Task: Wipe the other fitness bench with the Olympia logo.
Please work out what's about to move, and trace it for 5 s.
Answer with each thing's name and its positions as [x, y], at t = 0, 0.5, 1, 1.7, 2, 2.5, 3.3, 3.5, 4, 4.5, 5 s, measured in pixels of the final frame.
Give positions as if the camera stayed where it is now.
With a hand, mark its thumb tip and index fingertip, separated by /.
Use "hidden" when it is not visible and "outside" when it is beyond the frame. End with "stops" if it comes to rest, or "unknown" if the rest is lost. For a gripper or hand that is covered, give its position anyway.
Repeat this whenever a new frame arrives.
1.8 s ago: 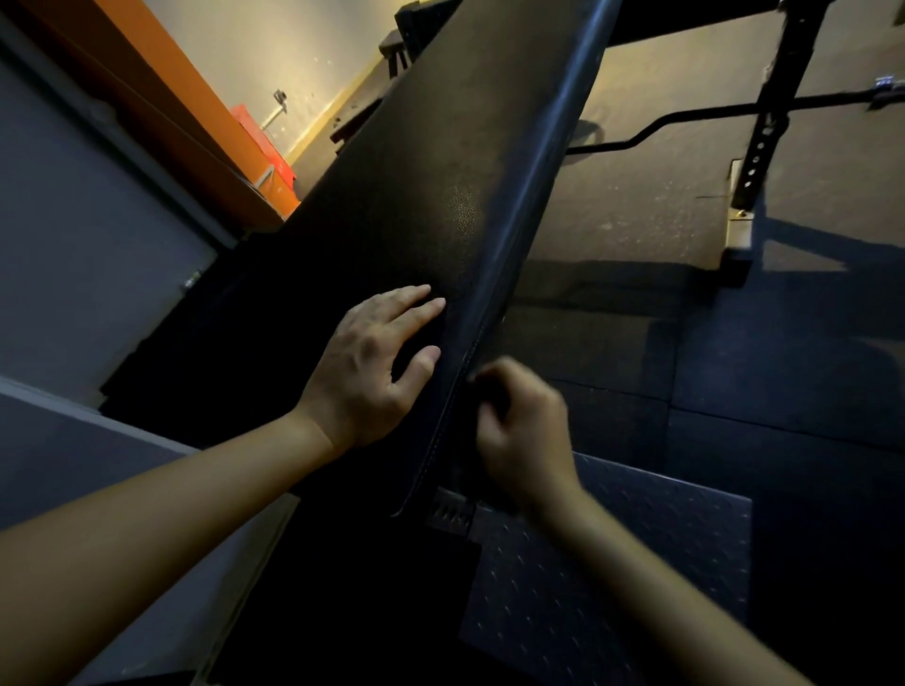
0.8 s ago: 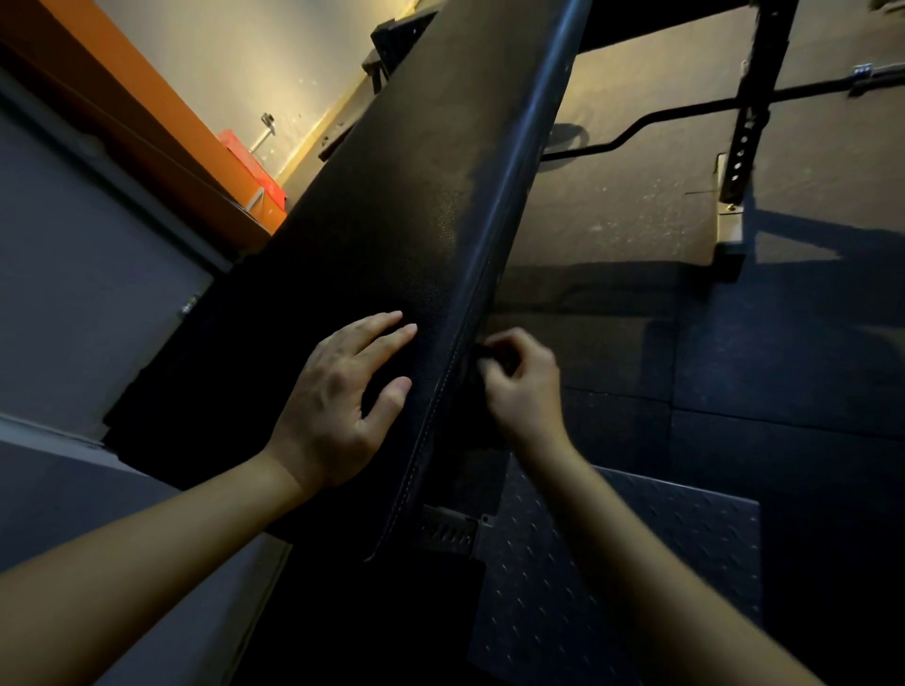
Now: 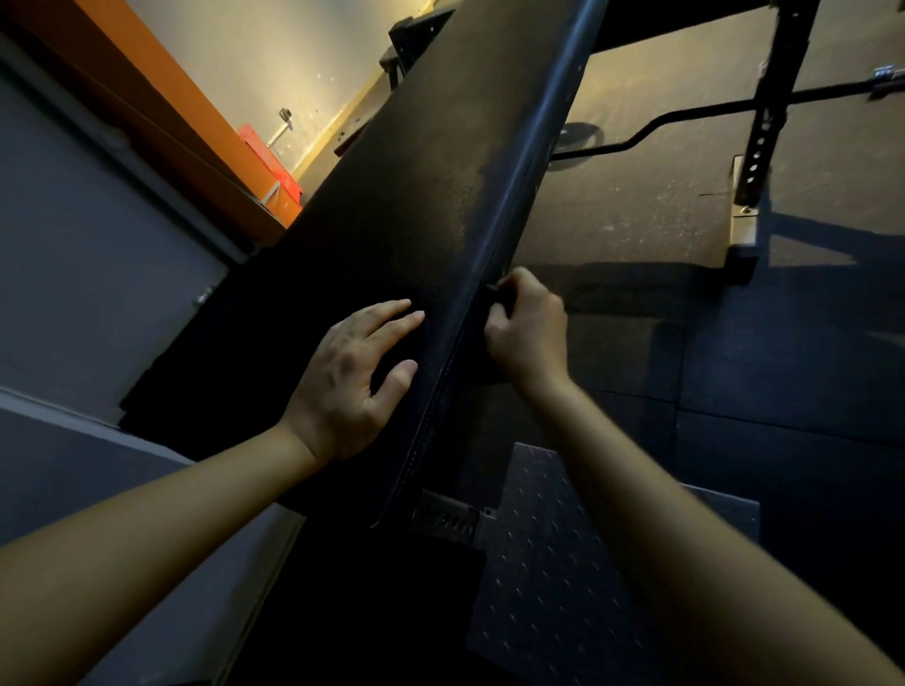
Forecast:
dark brown cleaning cloth: [493, 325] [471, 365] [533, 322] [462, 405] [460, 440] [480, 407] [512, 321] [538, 245] [511, 312] [523, 262] [545, 190]
left hand: [413, 358]/[420, 312] [412, 359]/[419, 314] [409, 358]/[419, 314] [410, 360]/[418, 313] [410, 360]/[420, 313] [410, 363]/[421, 312] [480, 225]/[459, 212] [491, 233]/[460, 212] stops
right hand: [494, 305]/[488, 291] [471, 341]/[463, 335] [536, 286]/[557, 283] [456, 385]/[459, 373] [451, 405]/[453, 398] [471, 381]/[480, 356] [499, 321]/[492, 303] [529, 240]/[525, 228] [505, 305]/[491, 293] [517, 253]/[509, 245] [541, 178]/[534, 172]

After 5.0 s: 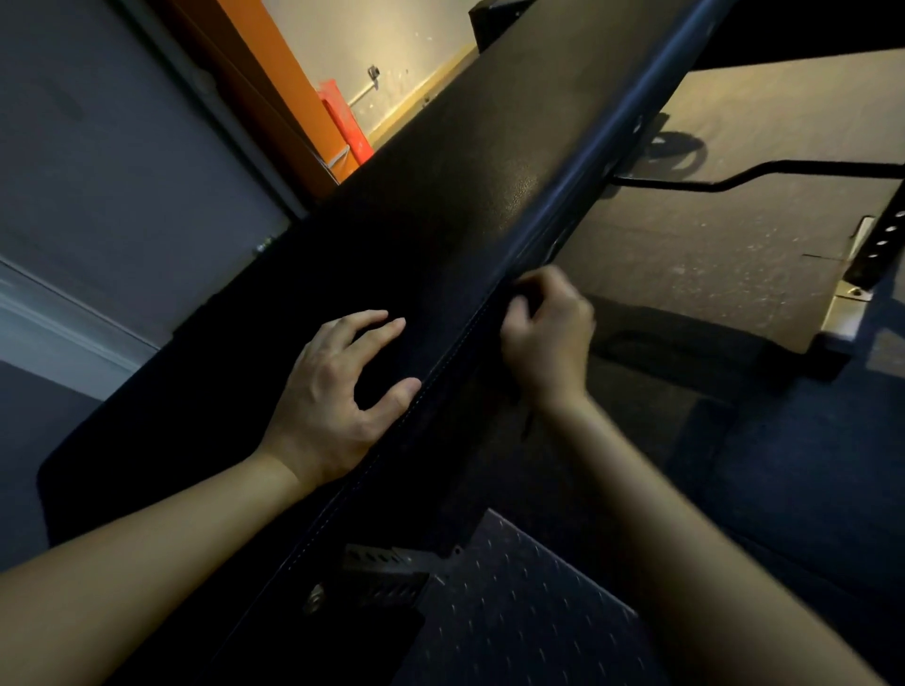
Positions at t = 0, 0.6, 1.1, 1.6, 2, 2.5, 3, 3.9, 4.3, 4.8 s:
dark brown cleaning cloth: [520, 311] [492, 377] [526, 311] [507, 333] [465, 391] [405, 498] [533, 294] [439, 447] [408, 486] [390, 510]
left hand: [415, 376]/[402, 319] [416, 375]/[404, 319] [416, 374]/[403, 320] [415, 376]/[403, 320] [411, 374]/[401, 322] [411, 374]/[401, 321] [411, 372]/[402, 319] [406, 369]/[401, 318] [403, 368]/[400, 319] [398, 366]/[401, 319]
right hand: [519, 295]/[510, 286] [484, 353]/[475, 341] [523, 301]/[518, 293] [507, 325]/[497, 314] [463, 385]/[455, 374] [397, 495]/[385, 474] [538, 261]/[555, 250] [435, 424]/[428, 412] [392, 482]/[391, 473] [379, 498]/[373, 484]

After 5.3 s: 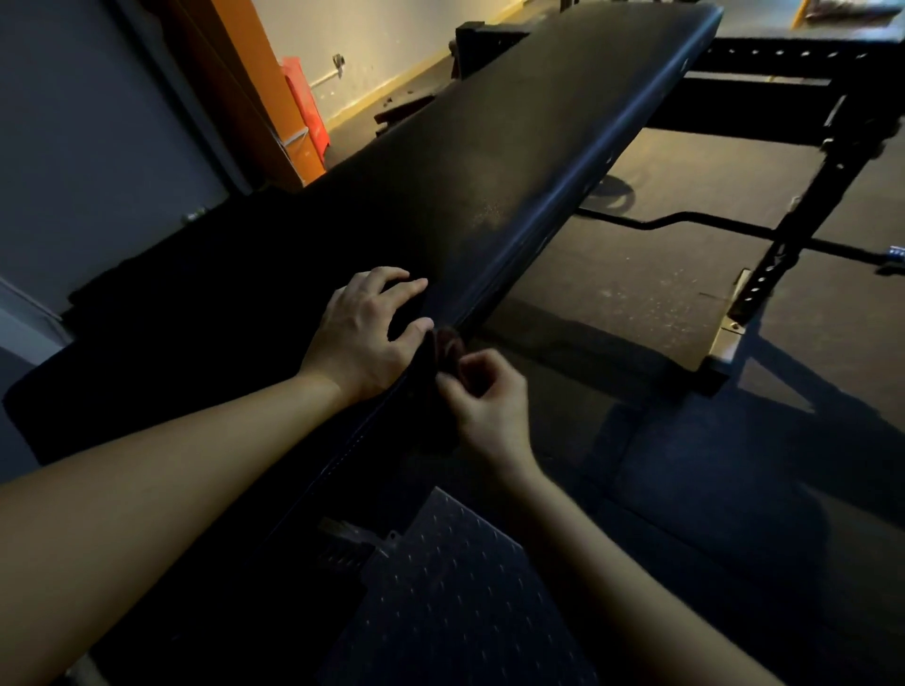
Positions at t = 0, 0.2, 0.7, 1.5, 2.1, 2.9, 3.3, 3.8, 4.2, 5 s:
dark brown cleaning cloth: [448, 375] [445, 419] [567, 305] [571, 228] [562, 246] [562, 247] [549, 269] [560, 250] [571, 236] [597, 199]
left hand: [428, 315]/[422, 280] [429, 316]/[423, 281] [490, 277]/[468, 240] [550, 204]/[538, 176] [549, 205]/[538, 176] stops
right hand: [439, 377]/[448, 367] [445, 411]/[455, 392] [567, 281]/[577, 264] [568, 211]/[569, 204] [561, 235]/[560, 224] [557, 239]/[555, 229] [544, 260]/[539, 250] [555, 242]/[549, 234] [570, 223]/[562, 216] [594, 190]/[585, 186]

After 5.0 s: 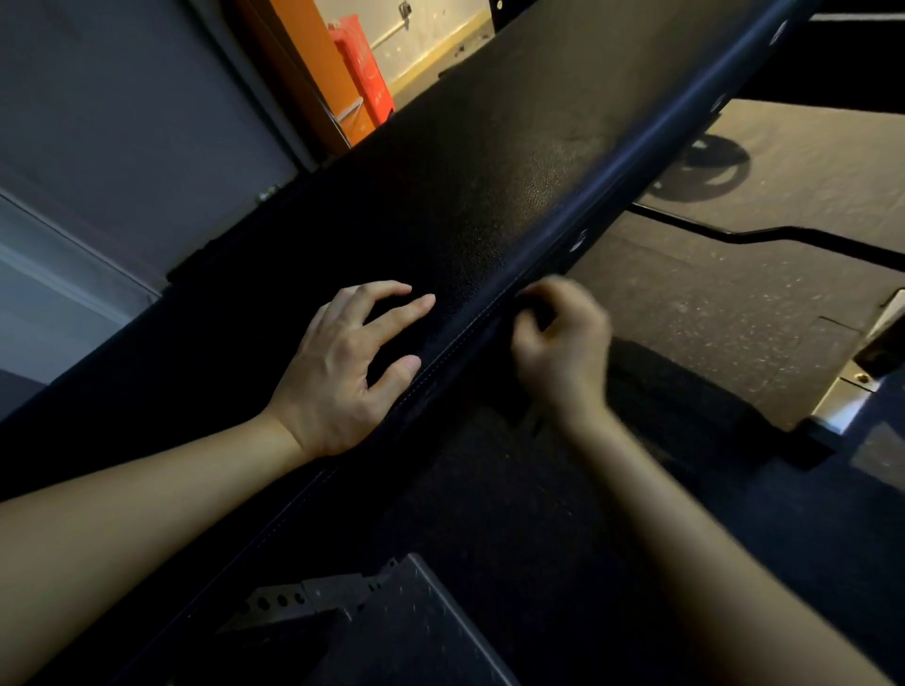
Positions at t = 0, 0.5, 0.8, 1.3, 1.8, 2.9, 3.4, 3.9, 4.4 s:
dark brown cleaning cloth: [532, 325] [546, 306] [527, 340] [520, 341] [480, 379] [474, 369] [450, 389] [426, 431] [405, 445]
right hand: [526, 312]/[515, 302] [556, 283]/[550, 274] [525, 312]/[513, 302] [520, 319]/[512, 312] [469, 364]/[464, 357] [467, 360]/[475, 359] [441, 385]/[450, 390] [422, 419]/[422, 419] [389, 440]/[386, 444]

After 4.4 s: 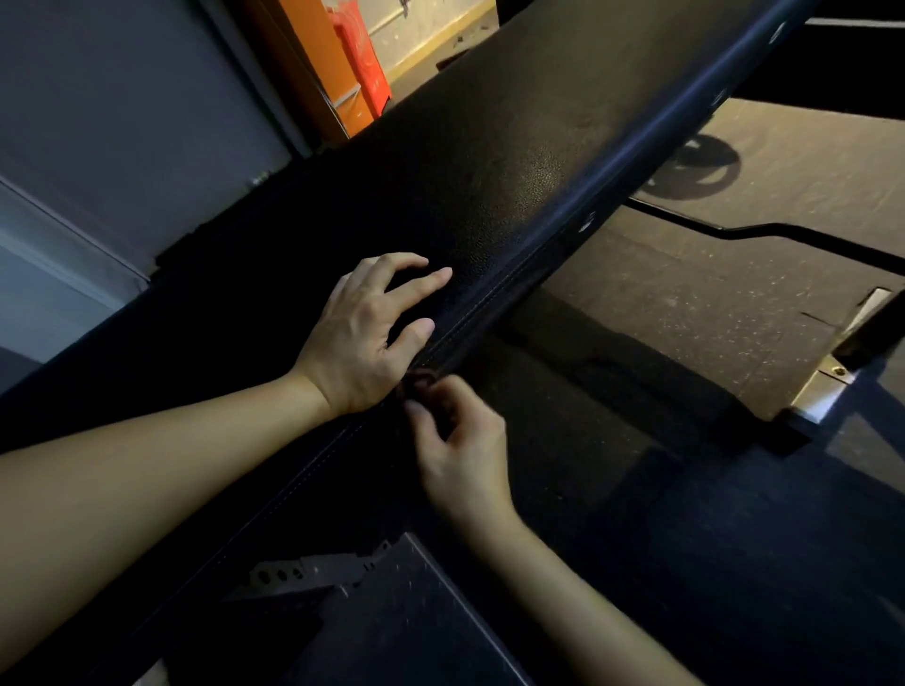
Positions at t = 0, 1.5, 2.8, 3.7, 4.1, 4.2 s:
dark brown cleaning cloth: [424, 407] [520, 306] [521, 367] [464, 439] [498, 361] [545, 313]
right hand: [409, 403]/[406, 406] [531, 291]/[532, 287] [527, 351]/[538, 330] [447, 428]/[454, 397] [498, 328]/[501, 307] [557, 280]/[553, 260]

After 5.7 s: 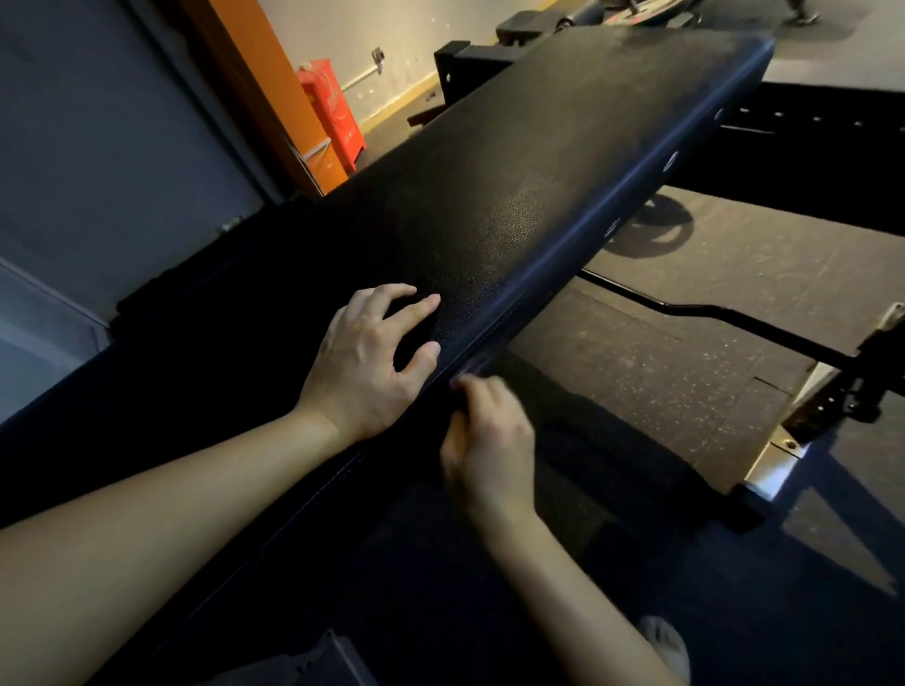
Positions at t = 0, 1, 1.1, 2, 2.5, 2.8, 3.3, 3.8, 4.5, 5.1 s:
dark brown cleaning cloth: [455, 413] [447, 421] [483, 375] [533, 337] [489, 381] [554, 312] [555, 309] [559, 333] [495, 368] [478, 377]
right hand: [463, 410]/[452, 385] [446, 411]/[436, 401] [490, 364]/[481, 357] [529, 332]/[520, 319] [492, 371]/[479, 357] [570, 281]/[563, 269] [571, 283]/[567, 271] [581, 284]/[584, 277] [474, 378]/[486, 368] [482, 368]/[490, 363]

